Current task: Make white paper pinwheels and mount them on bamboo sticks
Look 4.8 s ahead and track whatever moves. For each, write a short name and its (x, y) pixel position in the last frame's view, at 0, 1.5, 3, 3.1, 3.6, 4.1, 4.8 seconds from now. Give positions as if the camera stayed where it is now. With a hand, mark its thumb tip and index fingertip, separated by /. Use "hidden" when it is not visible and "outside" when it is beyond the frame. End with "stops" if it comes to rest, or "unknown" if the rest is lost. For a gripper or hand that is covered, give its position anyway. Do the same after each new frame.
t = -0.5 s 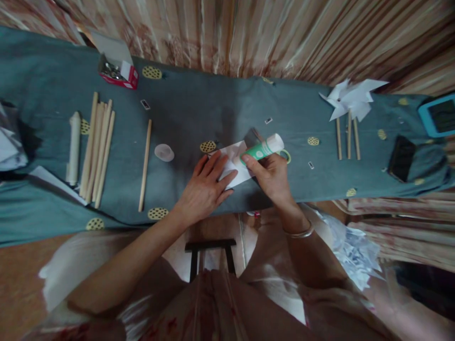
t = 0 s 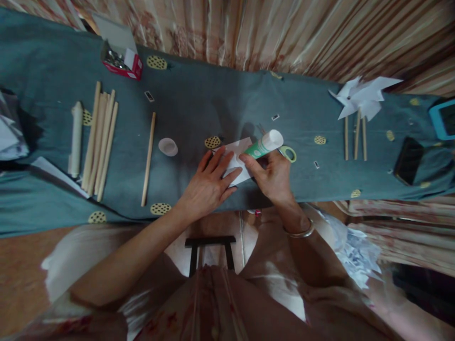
green and white glue stick: (263, 146) (259, 144) (256, 154) (256, 154) (261, 151) (262, 147) (254, 147)
right hand: (241, 155)/(249, 158) (238, 153)/(247, 158) (236, 165)/(245, 166) (237, 164)/(246, 166) (241, 160)/(250, 164) (241, 157)/(249, 161) (236, 158)/(244, 162)

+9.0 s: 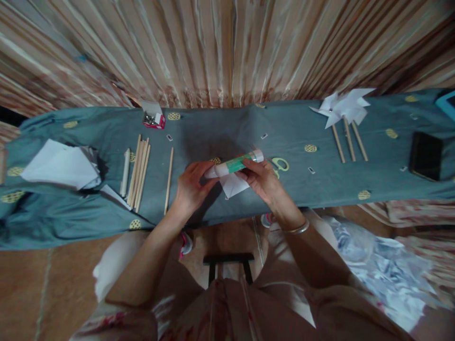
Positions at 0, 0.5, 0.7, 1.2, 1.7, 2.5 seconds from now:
green and white glue stick: (239, 163) (237, 163) (234, 164) (229, 166) (224, 164) (201, 160)
translucent white glue stick cap: (211, 172) (212, 173) (212, 173) (211, 174) (206, 172) (187, 170)
left hand: (219, 176)/(216, 165) (219, 177)/(216, 164) (219, 177)/(217, 164) (218, 178)/(216, 166) (216, 175)/(212, 163) (221, 191)/(227, 182)
right hand: (242, 159)/(243, 159) (240, 160)/(240, 159) (238, 161)/(238, 160) (232, 164)/(234, 165) (234, 161)/(232, 164) (243, 193)/(237, 186)

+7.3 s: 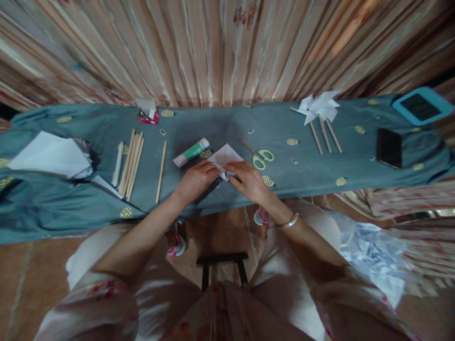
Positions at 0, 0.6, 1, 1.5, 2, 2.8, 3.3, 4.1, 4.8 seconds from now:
white paper square with diagonal cuts: (226, 161) (227, 172) (231, 178) stops
left hand: (216, 175)/(219, 174) (222, 187)/(222, 187) (225, 195)/(226, 195) (226, 187)/(229, 185) (226, 185)/(228, 184) (226, 186)/(228, 180) (226, 186)/(229, 181) (228, 185)/(229, 184) (227, 189)/(230, 190)
right hand: (228, 176)/(221, 170) (226, 184)/(222, 186) (229, 196)/(228, 198) (237, 190)/(233, 193) (238, 191)/(232, 193) (238, 191)/(232, 193) (238, 191)/(232, 192) (237, 188)/(225, 187) (251, 189)/(238, 177)

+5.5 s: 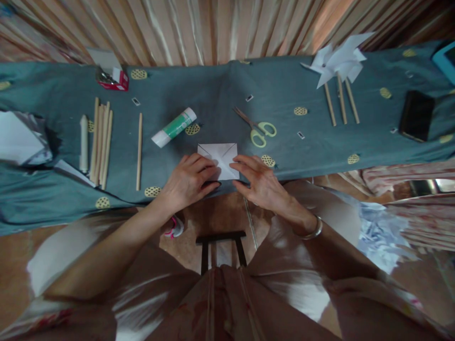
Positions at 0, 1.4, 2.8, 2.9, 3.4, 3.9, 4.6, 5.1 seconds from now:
left hand: (219, 182)/(218, 174) (215, 184)/(221, 179) (217, 186)/(223, 181) (217, 185)/(223, 181) (219, 186)/(222, 182) (219, 183)/(222, 182) (211, 176)/(217, 174) (220, 180)/(218, 176)
right hand: (235, 180)/(227, 168) (227, 172)/(225, 175) (224, 172)/(221, 173) (224, 173)/(221, 174) (226, 176)/(215, 179) (229, 178)/(216, 176) (239, 172)/(227, 169) (238, 174)/(226, 171)

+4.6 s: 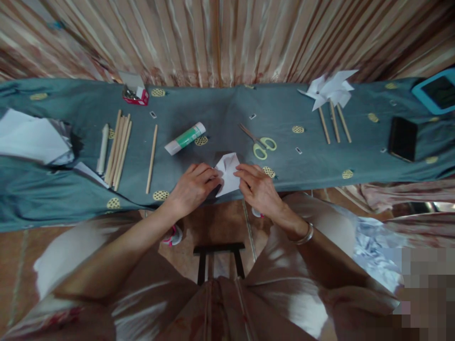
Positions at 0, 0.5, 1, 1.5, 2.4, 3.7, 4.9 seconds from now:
left hand: (216, 184)/(221, 182) (224, 187)/(223, 184) (225, 191)/(227, 187) (219, 190)/(224, 189) (220, 193)/(225, 190) (219, 193)/(230, 189) (220, 193)/(230, 190)
right hand: (242, 181)/(231, 177) (241, 182)/(230, 179) (231, 193)/(231, 179) (242, 189)/(235, 186) (231, 181)/(230, 186) (232, 180)/(231, 186) (236, 181)/(225, 181)

